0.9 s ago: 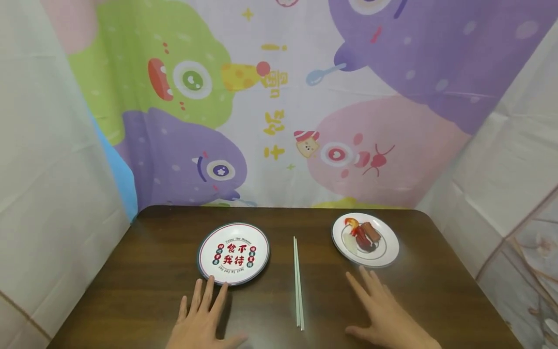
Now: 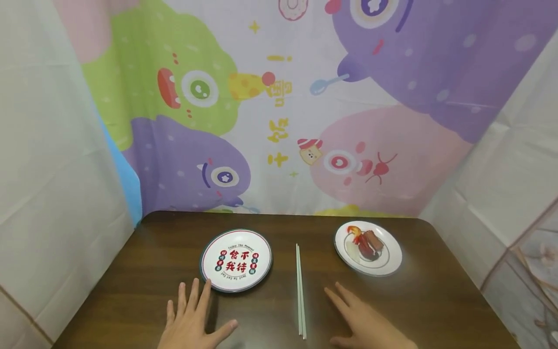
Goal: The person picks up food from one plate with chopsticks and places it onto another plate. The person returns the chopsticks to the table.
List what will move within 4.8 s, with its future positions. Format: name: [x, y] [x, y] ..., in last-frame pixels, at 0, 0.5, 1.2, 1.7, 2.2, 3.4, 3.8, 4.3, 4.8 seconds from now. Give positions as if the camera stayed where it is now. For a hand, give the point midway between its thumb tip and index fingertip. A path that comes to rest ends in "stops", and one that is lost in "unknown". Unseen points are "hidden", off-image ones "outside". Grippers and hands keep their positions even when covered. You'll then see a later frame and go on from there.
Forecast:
pair of pale green chopsticks: [300, 291] [300, 291] [298, 290] [299, 290] [301, 286] [323, 277] stops
left hand: [222, 292] [216, 292] [210, 292] [211, 293] [211, 293] [210, 291] [210, 280] [207, 275] [212, 280]
right hand: [322, 305] [310, 309] [290, 315] [292, 313] [295, 303] [314, 263] [314, 272] stops

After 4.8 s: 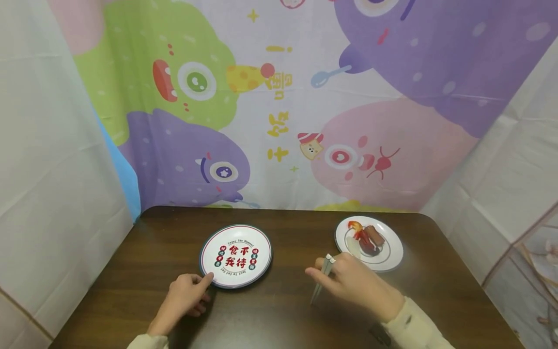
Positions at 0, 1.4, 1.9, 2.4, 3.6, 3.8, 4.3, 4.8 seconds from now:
pair of pale green chopsticks: [323, 277] [324, 276] [326, 277] [330, 278] [348, 276] [349, 274] [352, 274] [359, 275]
left hand: [212, 277] [223, 282] stops
right hand: [313, 271] [314, 273] [318, 271] [321, 273] [331, 265] [331, 264] [333, 270] [343, 269]

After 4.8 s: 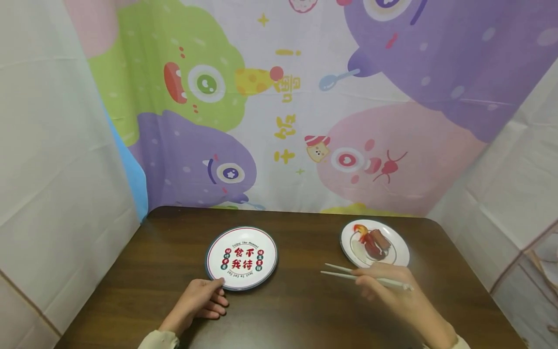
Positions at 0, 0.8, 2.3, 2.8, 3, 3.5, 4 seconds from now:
pair of pale green chopsticks: [365, 278] [374, 274] [387, 273] [389, 272] [389, 271] [397, 268] [396, 265]
right hand: [350, 272] [358, 269] [372, 270] [373, 268] [374, 267] [379, 262] [381, 260]

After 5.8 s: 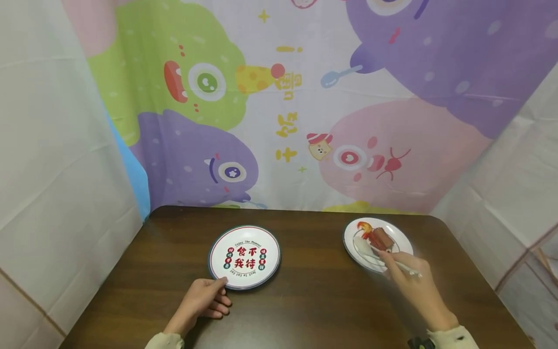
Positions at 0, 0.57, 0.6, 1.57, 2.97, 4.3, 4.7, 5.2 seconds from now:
pair of pale green chopsticks: [392, 262] [390, 264] [391, 264] [391, 259] [389, 254] [402, 252] [400, 251] [396, 254]
right hand: [373, 255] [371, 256] [370, 256] [370, 253] [366, 246] [387, 238] [386, 239] [378, 242]

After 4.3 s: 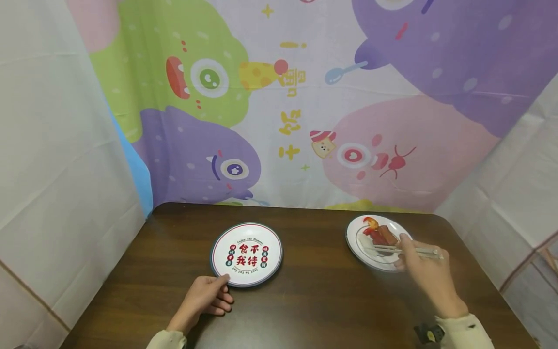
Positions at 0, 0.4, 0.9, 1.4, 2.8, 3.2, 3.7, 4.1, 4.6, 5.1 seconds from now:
pair of pale green chopsticks: [405, 251] [404, 251] [399, 253] [396, 252] [406, 252] [415, 249] [419, 249] [414, 249] [412, 249] [407, 247]
right hand: [391, 237] [390, 238] [381, 241] [378, 243] [391, 239] [403, 236] [406, 235] [402, 235] [399, 235] [394, 233]

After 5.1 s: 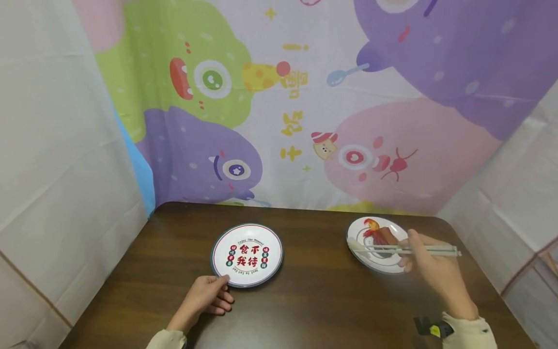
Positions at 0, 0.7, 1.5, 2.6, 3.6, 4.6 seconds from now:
pair of pale green chopsticks: [407, 249] [398, 251] [389, 251] [381, 247] [379, 247] [374, 247]
white dumpling: [357, 247] [348, 251] [339, 255] [332, 253] [331, 254] [327, 254]
right hand: [395, 235] [387, 236] [378, 236] [371, 234] [369, 233] [365, 233]

